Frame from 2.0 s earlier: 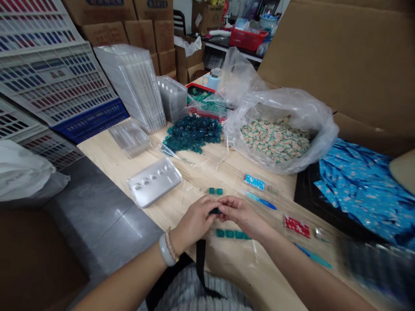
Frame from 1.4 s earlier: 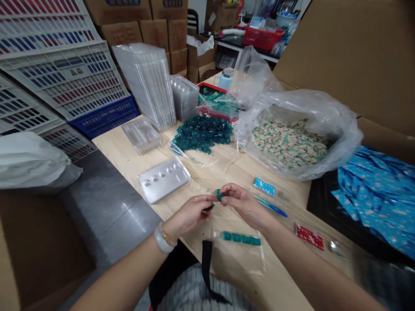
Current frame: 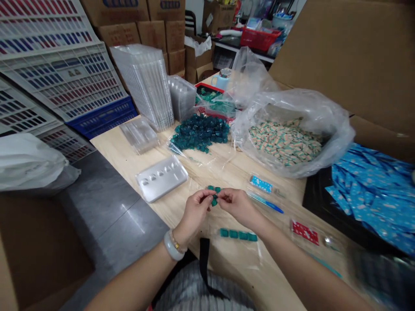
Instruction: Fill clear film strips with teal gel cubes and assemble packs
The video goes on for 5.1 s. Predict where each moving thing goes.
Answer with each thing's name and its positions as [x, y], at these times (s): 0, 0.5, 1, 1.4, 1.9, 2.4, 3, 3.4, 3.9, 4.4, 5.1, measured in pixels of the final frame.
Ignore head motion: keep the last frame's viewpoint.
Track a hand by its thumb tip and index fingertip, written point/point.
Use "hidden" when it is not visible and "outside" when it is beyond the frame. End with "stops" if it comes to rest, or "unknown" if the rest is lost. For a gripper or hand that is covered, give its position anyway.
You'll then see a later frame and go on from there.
teal gel cube: [214, 201] [216, 207] [216, 208] [209, 206] [202, 187] [207, 189] stops
teal gel cube: hidden hidden hidden hidden hidden hidden [216, 172] [196, 184] [198, 185] [201, 189] [201, 189]
teal gel cube: hidden hidden hidden hidden hidden hidden hidden [195, 207] [196, 207] [203, 145] hidden
left hand: [215, 197]/[215, 193] [215, 204]/[222, 204] [220, 204]/[225, 205] [215, 206]/[215, 207] [195, 199]/[201, 189] [201, 157]/[205, 155] [208, 150]/[210, 150] [190, 210]/[200, 205] [192, 205]/[201, 203] [202, 148]/[205, 139] [203, 147]/[203, 147]
right hand: [216, 200]/[217, 202] [222, 206]/[222, 213] [218, 206]/[218, 210] [213, 211]/[206, 202] [202, 189]/[203, 188] [207, 153]/[205, 150] [217, 173]/[216, 173] [197, 189]/[197, 187] [200, 188]/[199, 181] [206, 184]/[207, 174] [211, 165]/[209, 161]

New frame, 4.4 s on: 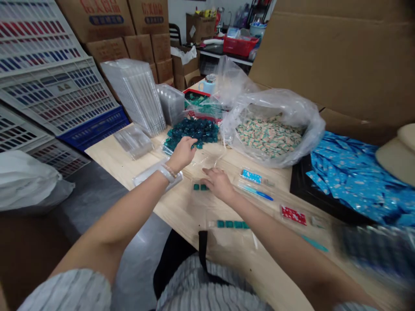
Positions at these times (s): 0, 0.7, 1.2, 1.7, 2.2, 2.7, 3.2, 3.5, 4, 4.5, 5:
clear cube tray: [230, 232] [230, 232] [230, 232] [230, 232] [230, 232] [230, 232] [230, 232] [248, 230] [273, 192] [263, 184] [268, 182]
teal gel cube: hidden hidden hidden [214, 155] [216, 208] [212, 224] hidden hidden hidden hidden hidden
left hand: [193, 147]/[196, 139] [195, 147]/[195, 147] [196, 142]/[196, 140] [217, 155]/[218, 155] [209, 207]/[213, 201] [202, 229]/[212, 222] [222, 262]/[237, 230] [224, 242]/[244, 228] [263, 182]/[262, 178] [249, 177]/[246, 172] [222, 195]/[223, 186]
right hand: [200, 180]/[201, 171] [204, 162]/[202, 160] [204, 163]/[201, 160] [214, 155]/[215, 154] [219, 209]/[218, 206] [213, 226]/[209, 224] [260, 250]/[257, 231] [268, 240]/[264, 231] [297, 201]/[294, 204] [278, 188]/[278, 187] [254, 200]/[248, 191]

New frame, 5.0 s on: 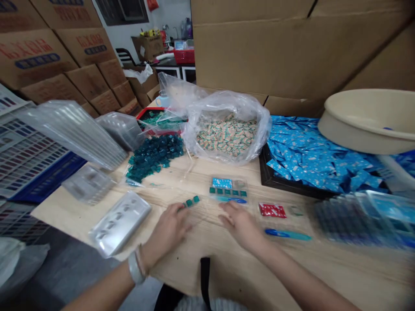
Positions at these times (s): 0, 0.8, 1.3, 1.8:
clear cube tray: [183, 206] [282, 237] [279, 231] [257, 216]
clear tray with red sachet and pen: [283, 221] [283, 221] [276, 229] [255, 214]
left hand: [191, 218]/[191, 207] [261, 219]/[258, 212] [262, 222]/[261, 213] [237, 203]/[236, 191]
right hand: [223, 212]/[217, 203] [321, 246]/[312, 240] [311, 240]/[303, 234] [285, 217]/[283, 209]

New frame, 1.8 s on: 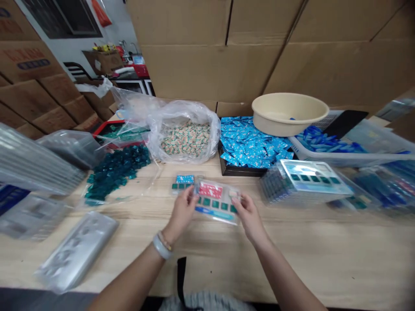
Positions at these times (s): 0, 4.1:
stack of filled clear packs: [305, 183] [262, 202]
left hand: [196, 196]/[196, 187] [265, 194]/[267, 202]
right hand: [233, 197]/[234, 193] [323, 207]/[285, 201]

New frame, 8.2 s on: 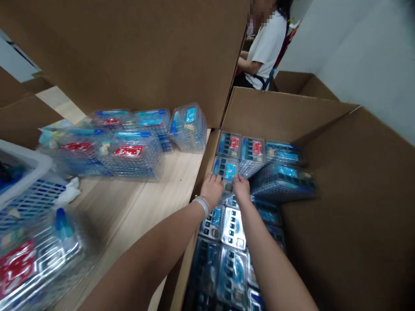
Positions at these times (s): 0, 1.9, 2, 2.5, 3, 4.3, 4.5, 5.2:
stack of filled clear packs: [225, 175] hidden hidden [225, 183] stops
filled clear pack with blue sachet: hidden outside outside hidden hidden [223, 177] [222, 176] [211, 193]
left hand: [220, 185]/[224, 183] outside outside outside [192, 251]/[191, 229] [147, 229]/[134, 214] [147, 229]/[132, 215] [142, 238]/[134, 226]
right hand: [233, 174]/[230, 173] [122, 255]/[140, 229] outside outside unknown

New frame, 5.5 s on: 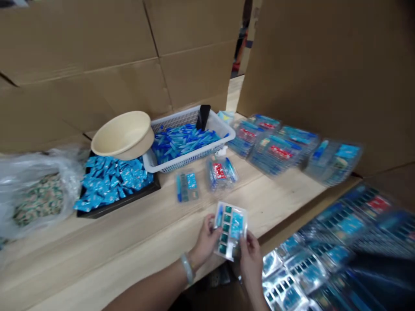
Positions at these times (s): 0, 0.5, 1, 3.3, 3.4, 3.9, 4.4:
filled clear pack with blue sachet: [230, 231] [164, 212] hidden [154, 219] [153, 224] [133, 238] [135, 240]
left hand: [222, 228]/[218, 215] [150, 215]/[153, 207] unknown
right hand: [241, 236]/[243, 229] [195, 209]/[201, 203] [193, 214]/[197, 209] unknown

